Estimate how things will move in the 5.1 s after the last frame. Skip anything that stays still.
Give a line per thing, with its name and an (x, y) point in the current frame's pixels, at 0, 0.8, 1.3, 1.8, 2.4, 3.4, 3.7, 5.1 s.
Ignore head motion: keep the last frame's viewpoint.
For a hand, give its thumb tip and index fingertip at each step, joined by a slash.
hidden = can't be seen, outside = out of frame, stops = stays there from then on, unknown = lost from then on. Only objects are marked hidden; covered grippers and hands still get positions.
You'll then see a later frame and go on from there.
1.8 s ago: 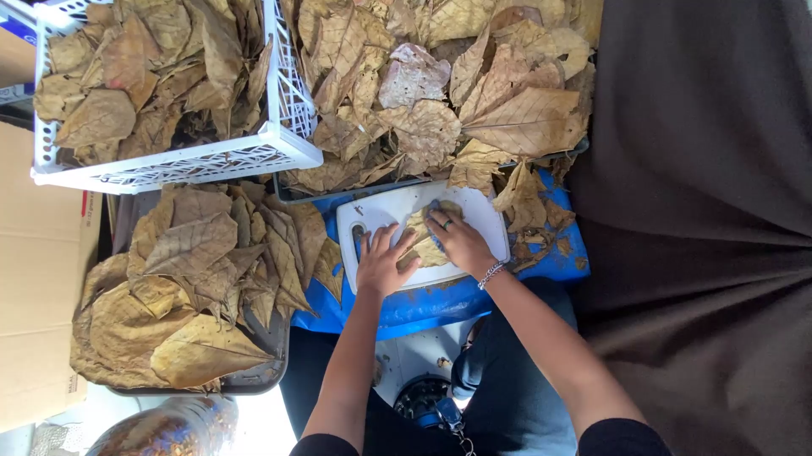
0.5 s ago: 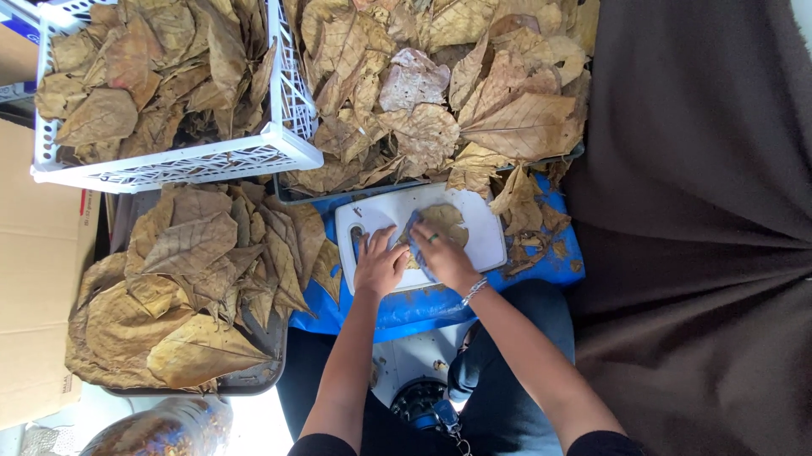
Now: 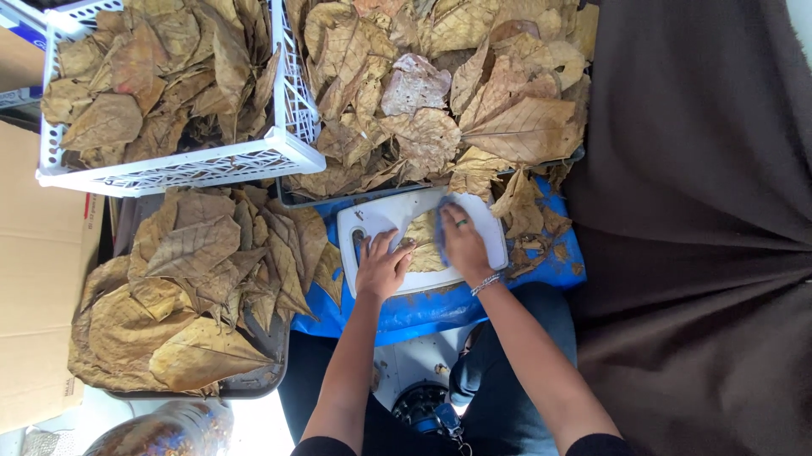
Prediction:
small blue-grey cloth: (443, 222) (418, 243) (432, 235) (433, 232) (415, 248) (412, 241) (424, 232) (444, 224)
right hand: (447, 228)/(440, 207) (425, 256)/(413, 237) (440, 252)/(430, 226) (440, 252)/(428, 226) (425, 265)/(412, 242) (425, 253)/(409, 236) (432, 248)/(421, 227) (442, 241)/(438, 217)

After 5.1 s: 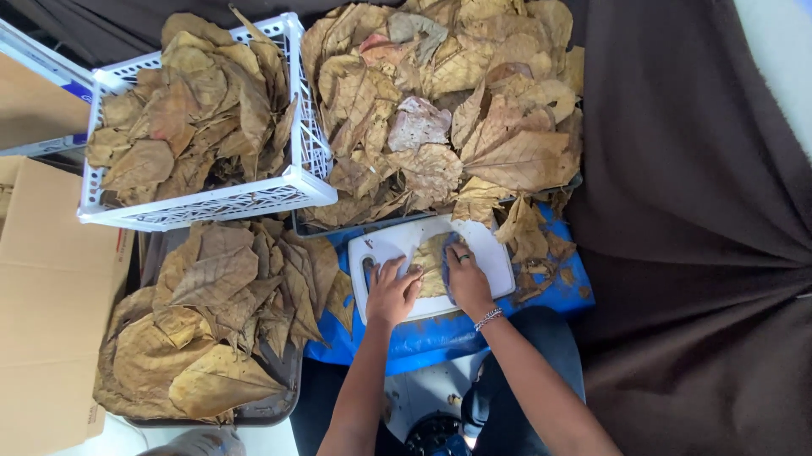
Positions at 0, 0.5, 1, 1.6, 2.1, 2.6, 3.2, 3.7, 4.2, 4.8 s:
small blue-grey cloth: (450, 252) (447, 250) (436, 256) (422, 267) (434, 264) (448, 255) (429, 260) (421, 266) stops
right hand: (450, 269)/(445, 246) (452, 268)/(445, 247) (443, 275)/(432, 255) (430, 279)/(417, 265) (440, 279)/(430, 260) (451, 270)/(445, 249) (439, 277)/(426, 260) (430, 278)/(418, 265) (428, 281)/(417, 269) (422, 285)/(416, 261)

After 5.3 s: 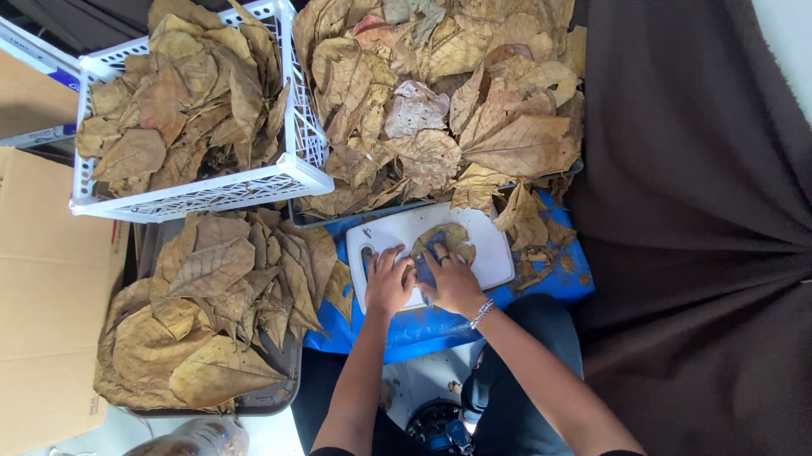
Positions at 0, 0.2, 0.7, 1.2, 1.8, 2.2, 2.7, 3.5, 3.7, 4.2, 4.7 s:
small blue-grey cloth: (428, 258) (443, 247) (448, 241) (450, 233) (454, 232) (442, 243) (442, 253) (454, 254) (432, 265) stops
left hand: (414, 269)/(409, 265) (415, 269)/(411, 264) (415, 269)/(411, 265) (416, 270)/(411, 265) (415, 269)/(411, 264) (415, 270)/(411, 264) (413, 267)/(410, 261) (420, 281)/(419, 280) (419, 283)/(416, 282) (419, 285)/(417, 284) (421, 282)/(418, 273)
right hand: (421, 284)/(425, 251) (439, 258)/(438, 242) (447, 248)/(449, 237) (452, 235)/(456, 225) (458, 236)/(462, 223) (439, 252)/(433, 238) (440, 264)/(435, 248) (454, 259)/(449, 243) (434, 280)/(423, 268) (433, 281)/(420, 268) (435, 274)/(425, 261)

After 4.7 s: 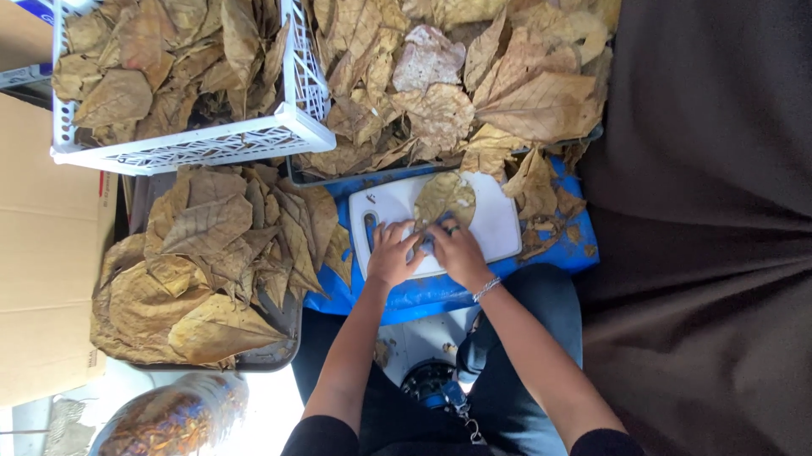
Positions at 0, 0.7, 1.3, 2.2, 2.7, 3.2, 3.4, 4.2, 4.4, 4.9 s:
small blue-grey cloth: (431, 237) (459, 217) (431, 227) (444, 211) (473, 201) (502, 245) (500, 241) (434, 241) (435, 238) (436, 230)
right hand: (436, 241)/(426, 227) (458, 218)/(453, 204) (438, 234)/(424, 223) (445, 222)/(437, 204) (475, 206)/(472, 189) (518, 241)/(514, 225) (519, 236)/(512, 223) (436, 247)/(428, 236) (437, 243)/(428, 233) (439, 239)/(426, 228)

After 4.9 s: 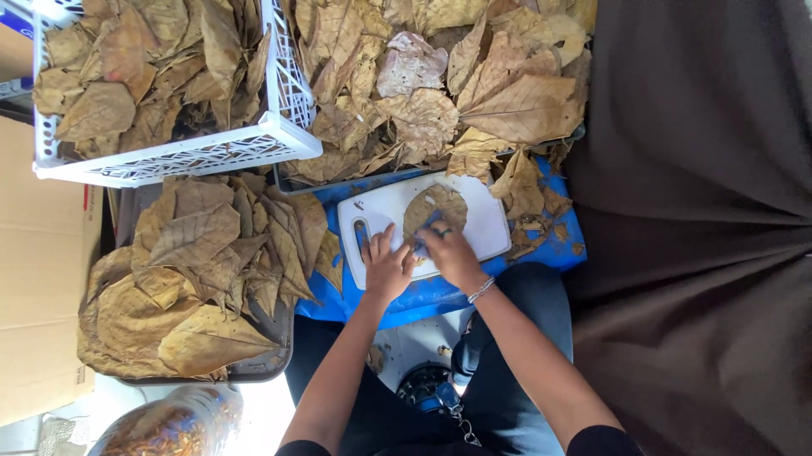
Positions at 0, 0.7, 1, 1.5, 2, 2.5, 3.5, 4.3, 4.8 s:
small dried tan leaf: (435, 214) (430, 219) (455, 229) (458, 225) (452, 222) (450, 227) (441, 225) stops
small blue-grey cloth: (426, 232) (447, 209) (432, 221) (431, 222) (429, 223) (436, 215) (443, 206) stops
right hand: (430, 241)/(416, 231) (447, 219)/(439, 205) (425, 222)/(417, 208) (431, 230)/(421, 218) (432, 231)/(422, 219) (435, 219)/(426, 205) (431, 222)/(436, 204) (436, 215)/(429, 200) (443, 213)/(438, 199)

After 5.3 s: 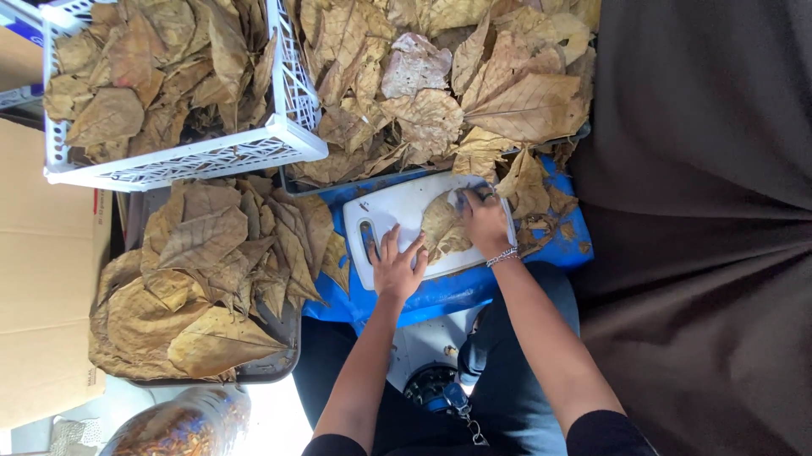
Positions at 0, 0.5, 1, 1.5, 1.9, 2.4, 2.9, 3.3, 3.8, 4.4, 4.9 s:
small dried tan leaf: (445, 224) (446, 224) (445, 218) (453, 213) (453, 211) (467, 220) (463, 216) (472, 206) (462, 207) stops
small blue-grey cloth: (467, 199) (469, 205) (467, 211) (452, 212) (434, 234) (426, 235) (428, 238) (452, 219) (447, 218) (472, 205) (428, 241)
left hand: (426, 253)/(424, 238) (427, 253)/(424, 237) (426, 253)/(422, 236) (425, 252)/(417, 244) (423, 251)/(412, 251) (422, 251)/(411, 250) (418, 248)/(409, 254) (425, 252)/(410, 253) stops
right hand: (466, 207)/(463, 192) (466, 213)/(465, 202) (467, 226)/(467, 211) (448, 227)/(444, 211) (434, 243)/(428, 231) (428, 246)/(422, 236) (427, 245)/(424, 236) (449, 224)/(447, 212) (443, 222)/(440, 212) (474, 212)/(472, 204) (431, 246)/(420, 237)

